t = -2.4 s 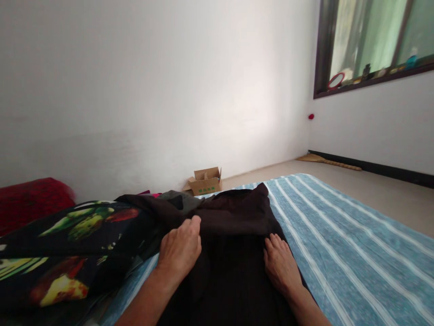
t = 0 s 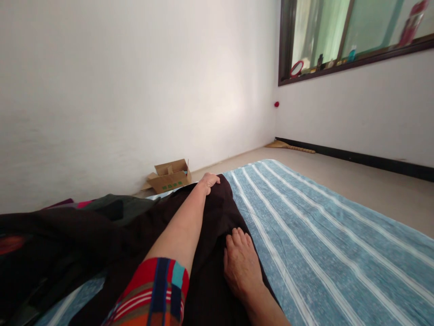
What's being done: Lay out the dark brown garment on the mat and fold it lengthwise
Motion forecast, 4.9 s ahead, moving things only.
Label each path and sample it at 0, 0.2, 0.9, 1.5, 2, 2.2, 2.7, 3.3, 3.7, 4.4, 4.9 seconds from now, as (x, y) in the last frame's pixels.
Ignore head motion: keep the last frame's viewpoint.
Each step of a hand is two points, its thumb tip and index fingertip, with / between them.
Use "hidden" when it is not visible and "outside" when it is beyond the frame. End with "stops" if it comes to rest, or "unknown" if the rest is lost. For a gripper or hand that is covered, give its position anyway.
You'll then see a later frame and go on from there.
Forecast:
dark brown garment: (200, 255) (204, 255) (208, 255) (207, 255) (208, 257) (211, 256) (206, 257) (204, 263) (205, 266) (196, 278) (185, 297)
left hand: (224, 181)/(221, 179) (225, 180)/(222, 181) (223, 181)/(221, 180) (224, 182)/(227, 177) (228, 189)/(230, 192) (228, 186)/(228, 186) (229, 187)/(232, 186) (235, 200)/(234, 192) (235, 202)/(235, 195) (225, 220)/(228, 210) (216, 242)/(215, 230)
right hand: (229, 249)/(227, 235) (229, 248)/(228, 234) (235, 245)/(239, 227) (246, 236)/(252, 228) (246, 239)/(248, 239) (246, 240)/(249, 240) (246, 241)/(250, 240) (246, 241)/(251, 237) (236, 246)/(237, 229) (229, 253)/(230, 236) (229, 255)/(231, 238)

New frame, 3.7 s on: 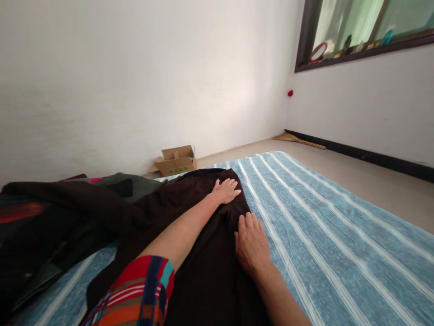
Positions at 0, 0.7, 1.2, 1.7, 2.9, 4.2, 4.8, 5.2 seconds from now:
dark brown garment: (207, 247) (198, 257) (188, 272) (177, 294) outside (185, 283) (197, 272) (187, 274)
left hand: (240, 191)/(239, 184) (229, 206)/(232, 197) (220, 226)/(219, 215) (129, 273)/(129, 264) (89, 283)/(90, 286) (165, 267)/(164, 264) (214, 224)/(217, 220) (218, 219)/(218, 220)
right hand: (238, 232)/(240, 216) (232, 237)/(233, 222) (232, 240)/(233, 224) (232, 239)/(234, 224) (235, 241)/(236, 227) (232, 239)/(233, 224) (230, 241)/(234, 223) (235, 241)/(235, 223)

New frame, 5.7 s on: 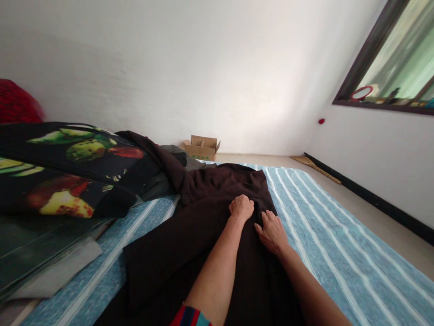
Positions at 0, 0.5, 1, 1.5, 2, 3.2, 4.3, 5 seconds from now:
dark brown garment: (214, 235) (215, 232) (215, 231) (216, 229) (215, 227) (225, 221) (228, 219) (231, 219)
left hand: (251, 201)/(248, 204) (254, 205)/(249, 209) (249, 209)/(252, 210) (250, 211)/(251, 211) (248, 211)/(251, 208) (244, 180)/(243, 182) (251, 180)/(247, 177) unknown
right hand: (257, 223)/(261, 214) (259, 205)/(258, 205) (261, 206)/(259, 207) (258, 205)/(255, 209) (251, 207)/(253, 205) (257, 209)/(255, 204) stops

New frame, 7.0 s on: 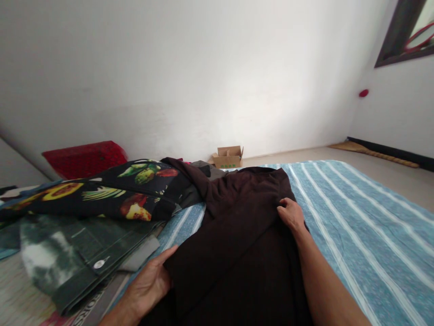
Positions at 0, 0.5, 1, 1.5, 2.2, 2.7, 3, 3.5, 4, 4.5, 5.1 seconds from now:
dark brown garment: (241, 241) (242, 243) (243, 246) (240, 249) (230, 250) (239, 247) (240, 246) (242, 249) (244, 245) (239, 239) (237, 234)
right hand: (282, 208)/(279, 203) (279, 209)/(279, 203) (282, 211)/(281, 203) (279, 210)/(277, 208) (268, 207)/(272, 205) unknown

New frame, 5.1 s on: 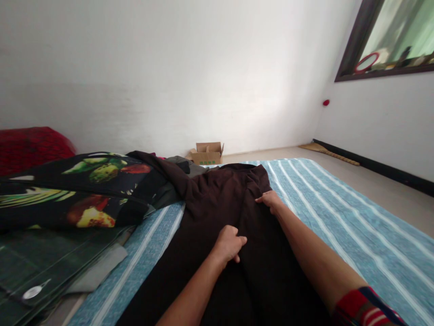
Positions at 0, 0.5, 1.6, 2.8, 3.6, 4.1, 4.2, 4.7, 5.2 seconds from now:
dark brown garment: (219, 234) (221, 232) (223, 231) (223, 230) (224, 233) (224, 246) (223, 245) (222, 242) (219, 245)
left hand: (244, 238)/(242, 242) (264, 220)/(253, 203) (269, 218)/(254, 203) (272, 219)/(255, 202) (271, 216)/(254, 200) (271, 214)/(255, 199) stops
right hand: (256, 193)/(258, 194) (254, 191)/(254, 192) (247, 179)/(252, 184) (250, 173)/(249, 171) (284, 245)/(280, 241) outside outside outside outside/(268, 284)

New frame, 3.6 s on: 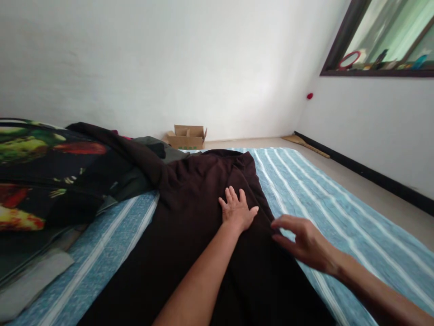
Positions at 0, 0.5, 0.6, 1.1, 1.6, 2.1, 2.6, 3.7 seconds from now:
dark brown garment: (207, 228) (206, 242) (205, 240) (203, 236) (199, 238) stops
right hand: (274, 238)/(269, 234) outside outside outside outside/(256, 279) outside/(253, 281) outside outside

